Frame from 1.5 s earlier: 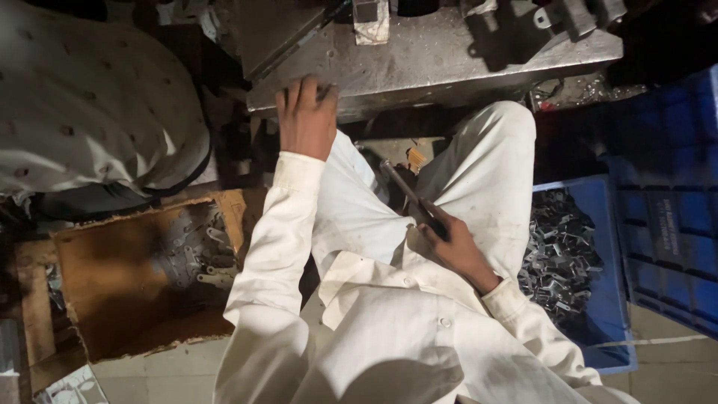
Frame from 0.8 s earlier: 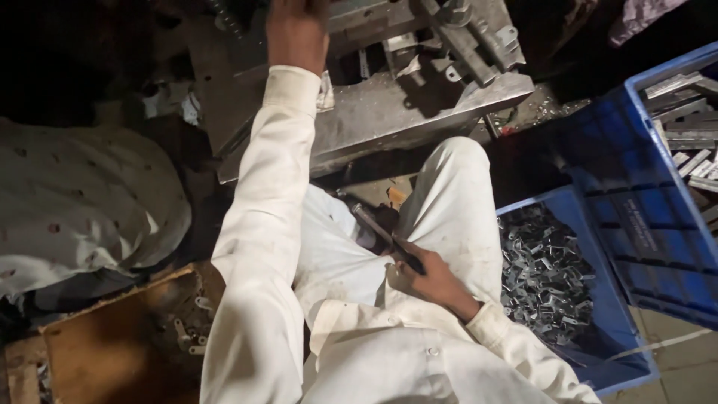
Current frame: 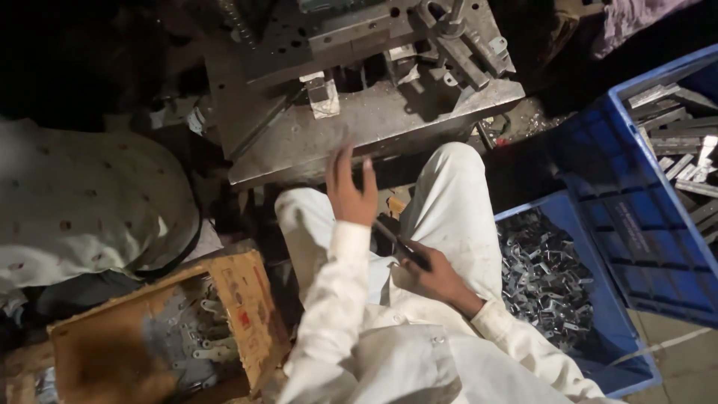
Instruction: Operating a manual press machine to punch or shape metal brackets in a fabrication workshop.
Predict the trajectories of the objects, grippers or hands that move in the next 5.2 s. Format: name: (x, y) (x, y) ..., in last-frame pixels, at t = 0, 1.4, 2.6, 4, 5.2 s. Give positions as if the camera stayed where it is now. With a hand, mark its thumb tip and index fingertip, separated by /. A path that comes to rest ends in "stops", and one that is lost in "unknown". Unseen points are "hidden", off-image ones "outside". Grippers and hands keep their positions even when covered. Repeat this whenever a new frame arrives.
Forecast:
long steel rod tool: (396, 241) (360, 107) (381, 215) (398, 22) (386, 236)
left hand: (366, 164)/(350, 144) (375, 230)/(362, 216) (384, 240)/(377, 220) (295, 65)/(350, 52) (517, 248)/(510, 215)
right hand: (406, 265)/(402, 240) (384, 160)/(379, 137) (393, 248)/(392, 231) (412, 42)/(400, 17) (415, 265)/(413, 256)

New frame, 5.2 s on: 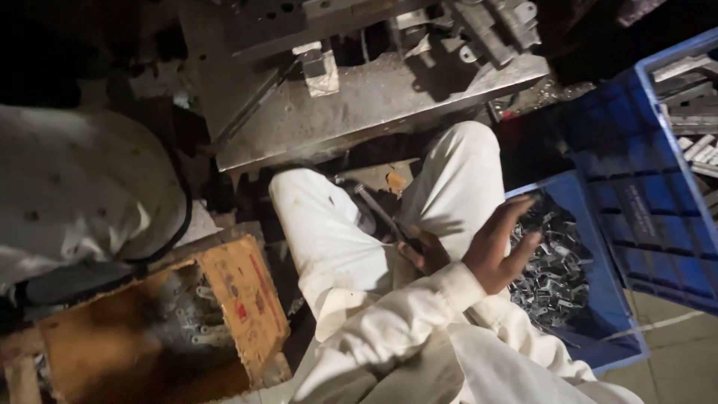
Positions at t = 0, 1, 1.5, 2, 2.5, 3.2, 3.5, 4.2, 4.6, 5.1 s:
long steel rod tool: (385, 218) (377, 105) (359, 106) hidden hidden hidden hidden hidden hidden hidden
bunch of flat metal blanks: hidden hidden hidden (222, 327) (222, 327) (222, 327) (222, 327) (208, 342) (203, 345) (187, 388)
left hand: (534, 237)/(525, 200) (410, 243)/(392, 223) (399, 231)/(386, 216) (341, 334)/(314, 320) outside outside outside outside outside outside
right hand: (415, 248)/(413, 238) (410, 142)/(416, 121) (416, 143)/(432, 119) (364, 157)/(366, 145) outside outside outside outside outside outside

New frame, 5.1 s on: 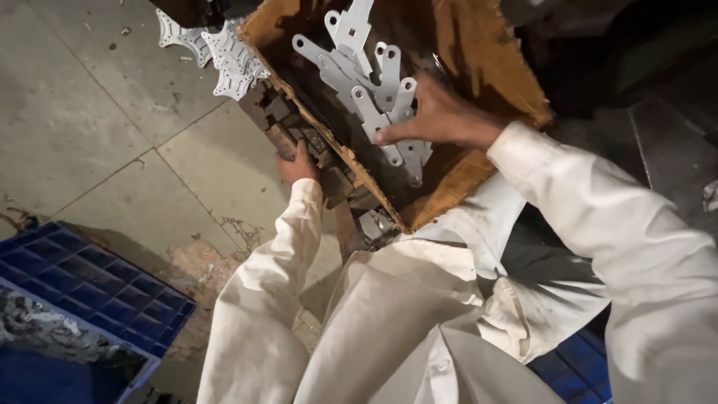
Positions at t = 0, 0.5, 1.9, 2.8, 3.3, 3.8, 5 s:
bunch of flat metal blanks: (368, 88) (430, 81) (691, 210) outside outside stops
left hand: (303, 139)/(294, 144) (305, 133)/(296, 137) (669, 277)/(706, 218) outside outside (626, 293)/(648, 264) (683, 252)/outside
right hand: (381, 142)/(376, 99) (445, 122)/(463, 49) outside outside outside (544, 293)/(544, 284) (554, 297)/(551, 294)

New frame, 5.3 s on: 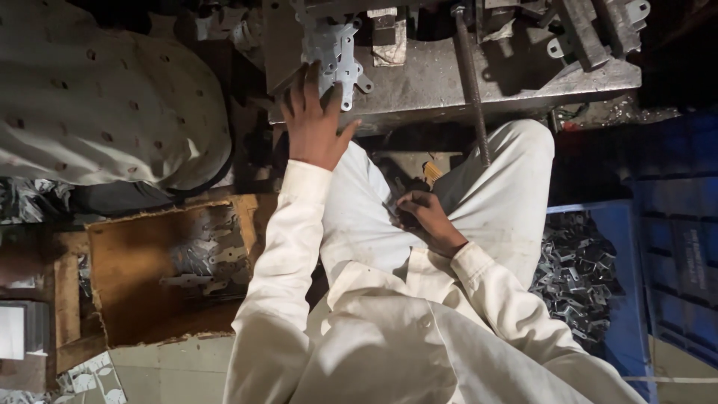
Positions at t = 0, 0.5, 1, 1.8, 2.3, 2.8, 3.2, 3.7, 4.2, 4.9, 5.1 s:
long steel rod tool: (471, 85) (471, 85) (471, 85) (471, 85) (471, 85) (471, 85) (471, 85) (471, 85) (471, 85) (471, 85) (466, 65)
metal bracket blank: (347, 70) (343, 91) (413, 158) (434, 157) outside outside outside outside hidden hidden hidden
left hand: (357, 123)/(338, 85) (345, 128)/(343, 119) (381, 173)/(381, 170) (421, 176)/(428, 166) outside outside outside (438, 93)/(428, 52) (418, 180)/(407, 162) stops
right hand: (402, 204)/(399, 206) (404, 202)/(400, 203) (426, 163)/(419, 164) (445, 179)/(439, 168) (427, 204)/(427, 184) (428, 202)/(427, 187) (425, 204)/(426, 186) (423, 208)/(425, 190) (423, 215)/(431, 198) (487, 118)/(504, 101) (470, 98)/(464, 99)

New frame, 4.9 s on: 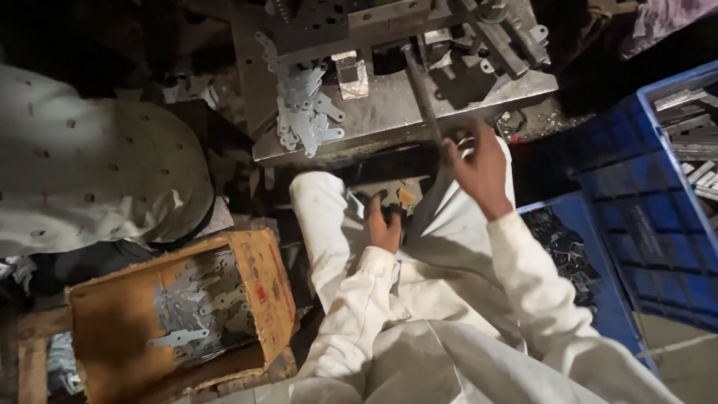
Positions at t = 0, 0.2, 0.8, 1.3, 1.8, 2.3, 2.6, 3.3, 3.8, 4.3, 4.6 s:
long steel rod tool: (425, 102) (420, 102) (450, 104) (439, 9) outside outside (443, 32) (455, 62) (435, 19) (434, 228) (416, 214)
metal bracket blank: hidden hidden hidden hidden hidden hidden hidden hidden outside (438, 93) hidden
left hand: (395, 208)/(382, 191) (399, 208)/(387, 192) (394, 218)/(387, 190) (350, 73)/(386, 58) (328, 28)/(372, 21) (329, 34)/(377, 27) (338, 33)/(372, 29) (343, 31)/(366, 34) (335, 32)/(356, 35) (416, 67)/(437, 72) (630, 210)/(614, 157)
right hand: (447, 140)/(457, 125) (429, 127)/(424, 129) (458, 150)/(457, 164) (441, 24)/outside (438, 13)/outside (444, 16)/outside (465, 66)/(453, 32) (481, 101)/(472, 63) (465, 59)/(459, 19) (437, 248)/(428, 229) (431, 242)/(424, 228)

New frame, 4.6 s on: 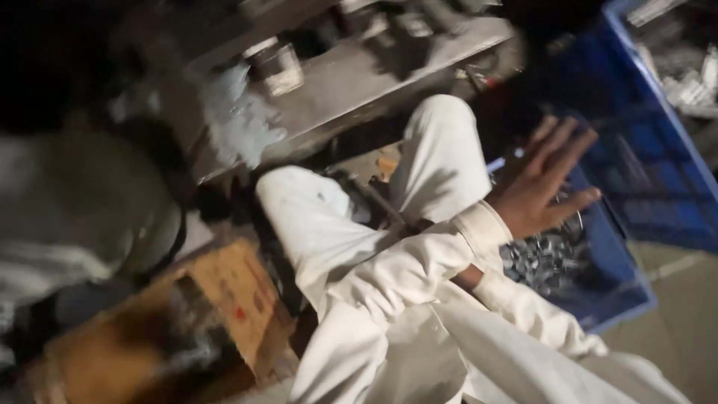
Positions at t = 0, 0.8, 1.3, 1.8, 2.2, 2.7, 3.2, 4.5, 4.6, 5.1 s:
long steel rod tool: (383, 203) (383, 195) (387, 195) (386, 191) (385, 191) (387, 193) (393, 193) (388, 189) (391, 194) (379, 190)
metal bracket blank: hidden hidden hidden (238, 95) (335, 106) (358, 94) hidden hidden hidden hidden
left hand: (594, 183)/(572, 127) (248, 111)/(220, 101) (249, 119)/(230, 105) (228, 117)/(223, 114) (317, 104)/(311, 105) (368, 131)/(363, 106) (313, 67)/(317, 42) (352, 83)/(312, 46) (364, 146)/(332, 118) (361, 199)/(343, 184)
right hand: (402, 230)/(394, 215) (394, 219)/(393, 206) (397, 216)/(397, 204) (396, 216)/(398, 206) (395, 214)/(396, 206) (396, 213)/(395, 204) (396, 212)/(396, 201) (394, 213)/(397, 202) stops

